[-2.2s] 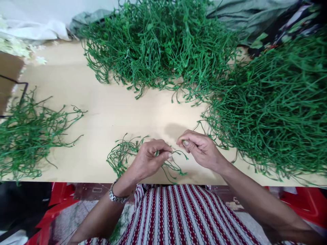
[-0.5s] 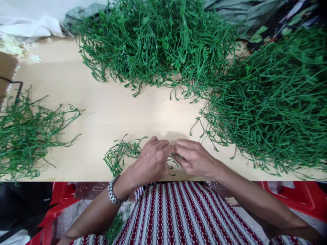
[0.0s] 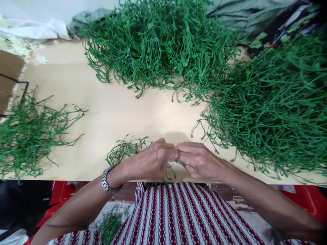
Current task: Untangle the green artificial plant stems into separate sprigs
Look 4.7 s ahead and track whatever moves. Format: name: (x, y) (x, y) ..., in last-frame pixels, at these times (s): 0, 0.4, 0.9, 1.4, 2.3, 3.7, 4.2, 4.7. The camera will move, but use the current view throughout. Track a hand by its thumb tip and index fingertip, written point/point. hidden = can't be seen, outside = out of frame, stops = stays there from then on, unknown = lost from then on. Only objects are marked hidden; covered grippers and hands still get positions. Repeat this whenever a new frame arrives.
small tangle of green artificial stems: (132, 150) (131, 149) (131, 150) (130, 147) (128, 155) stops
bundle of short green sprigs: (184, 164) (188, 150) (185, 160) (202, 132) (182, 150) (181, 145) (179, 151) (181, 152)
left hand: (165, 158)/(172, 165) (168, 150)/(173, 155) (163, 159)/(174, 161) (164, 143)/(169, 149) (170, 152)/(170, 152) (167, 147)/(170, 148) stops
right hand: (186, 158)/(182, 166) (175, 153)/(179, 154) (185, 156)/(185, 163) (192, 134)/(189, 138) (172, 148)/(171, 150) (169, 150)/(171, 149) (172, 149)/(171, 150) (174, 149)/(173, 154)

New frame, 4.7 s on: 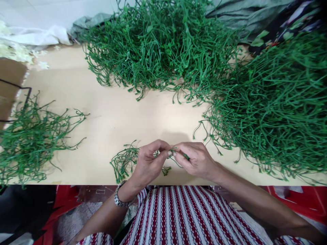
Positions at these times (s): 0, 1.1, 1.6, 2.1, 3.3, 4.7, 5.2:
small tangle of green artificial stems: (132, 159) (135, 156) (132, 151) (130, 150) (132, 149) (131, 156) (140, 151)
bundle of short green sprigs: (184, 155) (187, 156) (200, 141) (196, 133) (181, 148) (180, 147) (189, 140)
left hand: (170, 152)/(172, 153) (179, 170)/(172, 173) (167, 144)/(166, 148) (162, 133)/(161, 137) (171, 153)/(167, 161) (172, 148)/(167, 149) (162, 131)/(162, 137)
right hand: (177, 152)/(175, 157) (179, 169)/(182, 170) (198, 141)/(196, 151) (190, 124)/(187, 134) (174, 152)/(176, 154) (169, 150)/(171, 156) (179, 141)/(177, 146)

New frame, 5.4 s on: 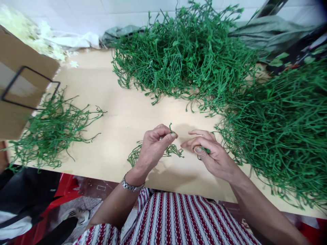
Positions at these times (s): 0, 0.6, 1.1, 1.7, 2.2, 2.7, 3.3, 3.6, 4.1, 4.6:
small tangle of green artificial stems: (155, 151) (165, 152) (145, 153) (142, 159) (143, 155) (144, 153) (146, 152) (156, 157) (155, 153) (145, 153)
bundle of short green sprigs: (204, 150) (190, 152) (185, 157) (182, 166) (183, 161) (183, 156) (188, 157) (198, 145) (187, 146) (186, 150)
left hand: (176, 135)/(175, 142) (172, 148)/(175, 139) (170, 150)/(175, 154) (170, 156)/(168, 162) (166, 160)/(171, 162) (171, 152)/(173, 155) (175, 159)/(166, 167) (175, 156)/(178, 160) (171, 148)/(175, 147) (169, 149)/(174, 152)
right hand: (193, 147)/(190, 152) (180, 151)/(174, 149) (183, 151)/(178, 152) (187, 159)/(180, 161) (182, 158)/(178, 162) (185, 156)/(176, 154) (180, 163)/(188, 168) (183, 153)/(184, 160) (176, 148)/(174, 144) (176, 152)/(175, 153)

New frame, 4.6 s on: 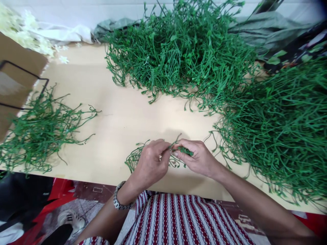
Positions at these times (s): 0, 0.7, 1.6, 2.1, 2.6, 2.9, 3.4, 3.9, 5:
small tangle of green artificial stems: (143, 155) (140, 155) (150, 154) (153, 155) (145, 155) (143, 154) (143, 150) (164, 144) (161, 151)
bundle of short green sprigs: (185, 151) (191, 163) (182, 151) (183, 156) (184, 163) (183, 169) (178, 164) (194, 141) (185, 152)
left hand: (169, 150)/(174, 154) (165, 161)/(169, 172) (169, 145)/(171, 147) (171, 157)/(164, 159) (176, 170)/(165, 170) (170, 168)/(170, 174) (170, 154)/(169, 162) (177, 147)/(170, 145) (171, 149)/(171, 150)
right hand: (176, 153)/(174, 154) (195, 155)/(189, 162) (171, 153)/(170, 154) (174, 157)/(172, 156) (175, 162)/(175, 165) (186, 168)/(185, 173) (185, 161)/(185, 161) (182, 142)/(178, 141) (182, 151)/(174, 151)

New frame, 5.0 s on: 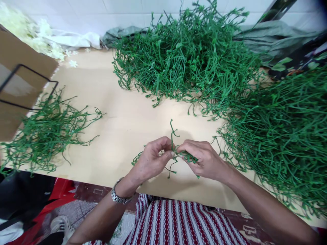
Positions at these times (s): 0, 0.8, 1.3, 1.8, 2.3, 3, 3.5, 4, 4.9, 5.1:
small tangle of green artificial stems: (163, 155) (164, 156) (167, 157) (163, 158) (149, 159) (162, 153) (159, 148) (164, 149) (162, 159) (155, 158)
bundle of short green sprigs: (189, 157) (188, 155) (191, 162) (191, 160) (190, 171) hidden hidden hidden hidden hidden
left hand: (174, 153)/(174, 154) (178, 154)/(179, 154) (177, 158)/(178, 158) (176, 161)/(180, 168) (175, 168)/(181, 174) (165, 154)/(166, 152) (166, 147)/(166, 147) (169, 150)/(171, 150) (177, 167)/(172, 165) (175, 164)/(172, 165)
right hand: (185, 156)/(177, 156) (178, 158)/(171, 149) (185, 162)/(181, 163) (178, 166)/(180, 169) (195, 172)/(192, 177) outside unknown

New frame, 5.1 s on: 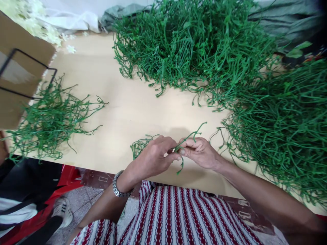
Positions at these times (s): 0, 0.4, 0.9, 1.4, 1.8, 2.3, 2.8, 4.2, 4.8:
small tangle of green artificial stems: (158, 147) (149, 149) (160, 145) (155, 143) (159, 143) (153, 129) (163, 136) (173, 152) (177, 154)
few short green sprigs: hidden hidden (189, 153) (184, 159) (187, 151) (202, 132) (188, 129) (187, 140) (185, 145)
left hand: (178, 153)/(176, 154) (173, 159)/(172, 168) (176, 149)/(176, 149) (178, 154)/(182, 154) (175, 149)/(175, 150) (167, 130)/(169, 129) (169, 145)/(175, 120) (165, 150)/(169, 154) (171, 150)/(179, 146)
right hand: (177, 152)/(178, 157) (179, 158)/(188, 163) (178, 144)/(173, 142) (175, 156)/(176, 159) (175, 156)/(176, 164) (192, 131)/(186, 135) (177, 131)/(175, 132) (179, 142)/(174, 143) (179, 146)/(179, 150)

